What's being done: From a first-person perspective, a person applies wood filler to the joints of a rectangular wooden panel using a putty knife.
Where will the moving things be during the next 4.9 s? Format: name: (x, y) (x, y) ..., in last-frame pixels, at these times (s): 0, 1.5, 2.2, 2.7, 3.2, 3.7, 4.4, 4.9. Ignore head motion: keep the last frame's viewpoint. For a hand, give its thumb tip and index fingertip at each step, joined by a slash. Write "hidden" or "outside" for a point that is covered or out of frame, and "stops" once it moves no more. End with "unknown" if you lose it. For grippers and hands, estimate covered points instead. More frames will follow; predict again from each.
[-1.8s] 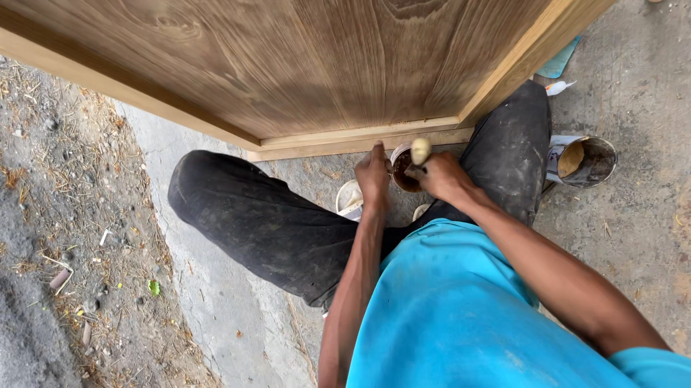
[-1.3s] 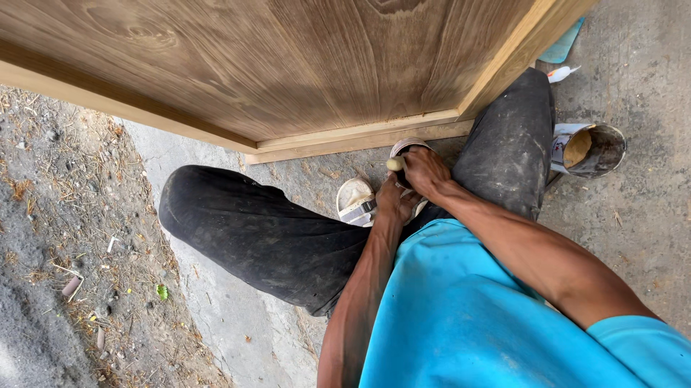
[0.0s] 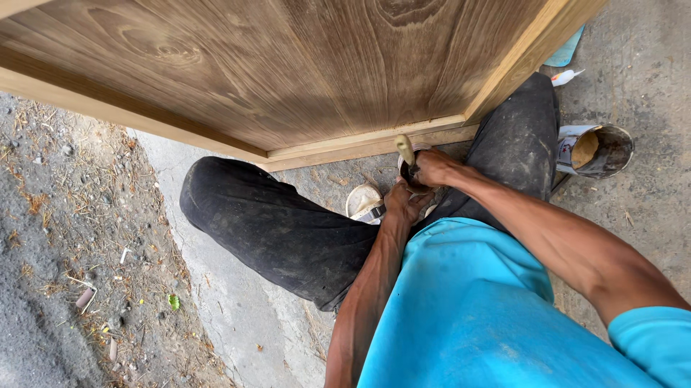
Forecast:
putty knife with cream handle: (408, 157) (478, 144) (488, 144) (494, 157) (584, 126) outside hidden outside
left hand: (401, 174)/(412, 177) (418, 156)/(416, 150) (439, 164)/(433, 165) (442, 154)/(430, 164) (450, 162)/(445, 128) outside outside outside
right hand: (408, 181)/(416, 182) (443, 158)/(442, 165) (452, 155)/(452, 161) (460, 159)/(456, 160) (524, 131)/(522, 119) outside unknown

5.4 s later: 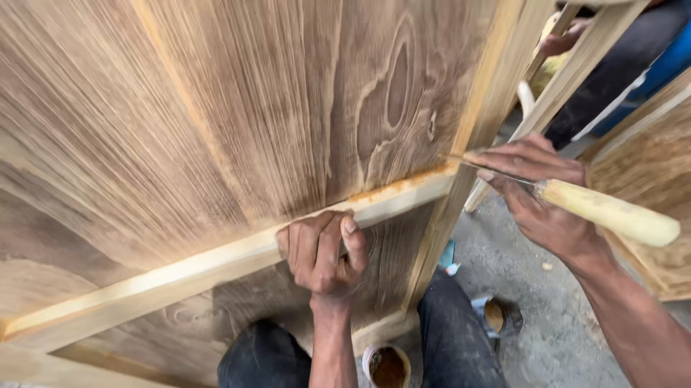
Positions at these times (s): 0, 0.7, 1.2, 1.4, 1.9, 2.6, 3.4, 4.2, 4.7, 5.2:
putty knife with cream handle: (542, 188) (505, 176) (488, 223) (499, 213) (494, 219) (474, 229) (406, 250) (474, 203) (438, 226) (436, 245)
left hand: (346, 226)/(352, 224) (355, 224)/(358, 222) (353, 223)/(360, 224) (353, 224)/(358, 226) (352, 227)/(359, 227) (352, 242)/(358, 224) (282, 287)/(306, 245) (294, 276)/(315, 240) (300, 268)/(320, 238) (306, 265)/(325, 237)
right hand: (482, 179)/(476, 162) (474, 198)/(447, 175) (462, 188)/(450, 177) (457, 196)/(452, 184) (471, 207)/(457, 183) (448, 199)/(444, 183) (395, 215)/(385, 205) (429, 209)/(415, 195) (409, 208)/(387, 199) (407, 214)/(394, 202)

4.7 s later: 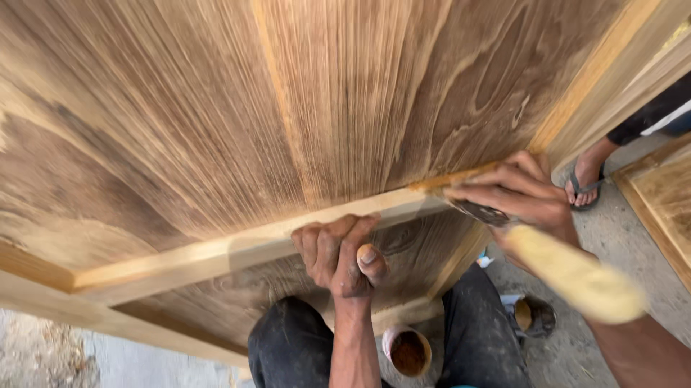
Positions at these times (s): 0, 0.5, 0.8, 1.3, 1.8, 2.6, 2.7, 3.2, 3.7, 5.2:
putty knife with cream handle: (510, 227) (503, 248) (560, 255) (580, 255) (643, 383) (432, 341) (408, 342) (392, 355) (408, 332) (514, 262)
left hand: (366, 259)/(380, 226) (371, 256)/(384, 225) (369, 259)/(385, 228) (383, 248)/(382, 212) (555, 286)/(547, 270) (404, 349)/(403, 347) (393, 335)/(380, 327) (373, 331)/(376, 329) (379, 356)/(404, 349) (401, 294)/(397, 274)
right hand: (476, 204)/(453, 190) (473, 209)/(459, 194) (498, 214)/(486, 203) (502, 232)/(501, 219) (597, 334)/(589, 325) (431, 350)/(433, 347) (412, 359)/(418, 356) (404, 373)/(405, 375) (408, 350)/(414, 358) (469, 275)/(454, 252)

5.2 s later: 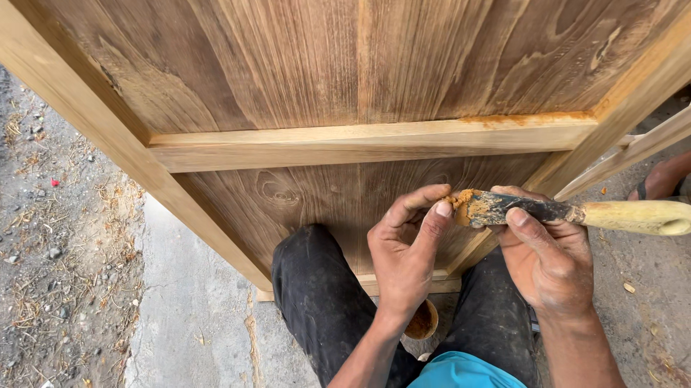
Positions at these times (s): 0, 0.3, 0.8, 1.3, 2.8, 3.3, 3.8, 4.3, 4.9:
putty knife with cream handle: (572, 213) (566, 224) (575, 219) (474, 187) (486, 169) (498, 181) (534, 190) (504, 181) (513, 175)
left hand: (446, 213)/(445, 197) (451, 210)/(449, 201) (447, 205)/(437, 186) (394, 138)/(406, 129) (391, 138)/(401, 135) (395, 139)/(406, 134) (394, 139)/(406, 136) (399, 138)/(406, 138) (400, 139)/(410, 135)
right hand: (517, 221)/(506, 197) (507, 226)/(498, 200) (508, 220)/(499, 192) (463, 152)/(457, 131) (464, 150)/(449, 127) (467, 156)/(459, 136) (488, 152)/(494, 137) (497, 159)/(475, 135) (487, 154)/(467, 134)

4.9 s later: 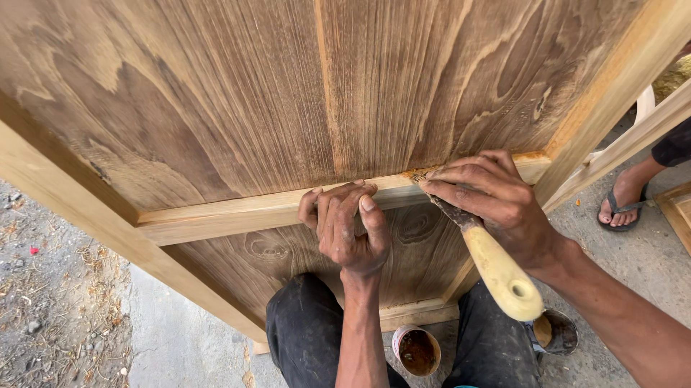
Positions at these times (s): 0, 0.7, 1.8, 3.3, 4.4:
putty knife with cream handle: (471, 225) (473, 229) (499, 209) (507, 155) (582, 183)
right hand: (446, 207)/(426, 190) (439, 209)/(434, 195) (461, 193)/(448, 181) (479, 181)/(473, 159) (533, 210)/(509, 180)

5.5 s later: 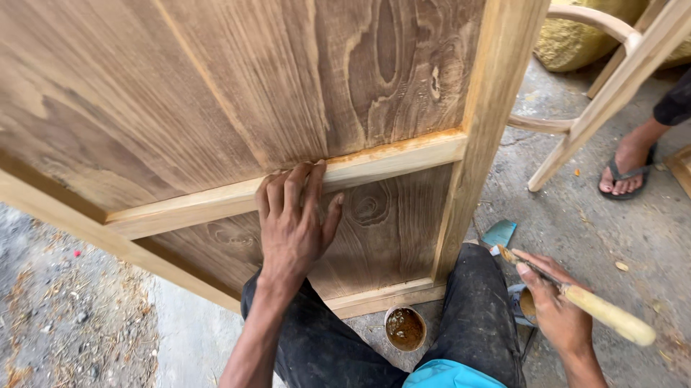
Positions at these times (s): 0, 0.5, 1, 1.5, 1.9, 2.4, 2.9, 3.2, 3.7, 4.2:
putty knife with cream handle: (565, 289) (467, 357) (396, 328) (385, 338) (397, 322) (408, 305) (419, 298) stops
left hand: (341, 201)/(322, 168) (300, 295)/(280, 270) (299, 247)/(282, 244) (364, 344)/(381, 346) (370, 333)/(384, 338) (374, 323)/(381, 332) (390, 314)/(385, 312) (391, 315)/(389, 311) (385, 314)/(387, 310) (388, 313)/(394, 318)
right hand: (524, 272)/(518, 262) (435, 355)/(430, 344) (396, 336)/(403, 338) (392, 347)/(400, 346) (399, 347)/(403, 332) (399, 315)/(405, 326) (403, 311)/(401, 311) (403, 310)/(402, 310) (399, 313)/(405, 321) (403, 311)/(406, 316)

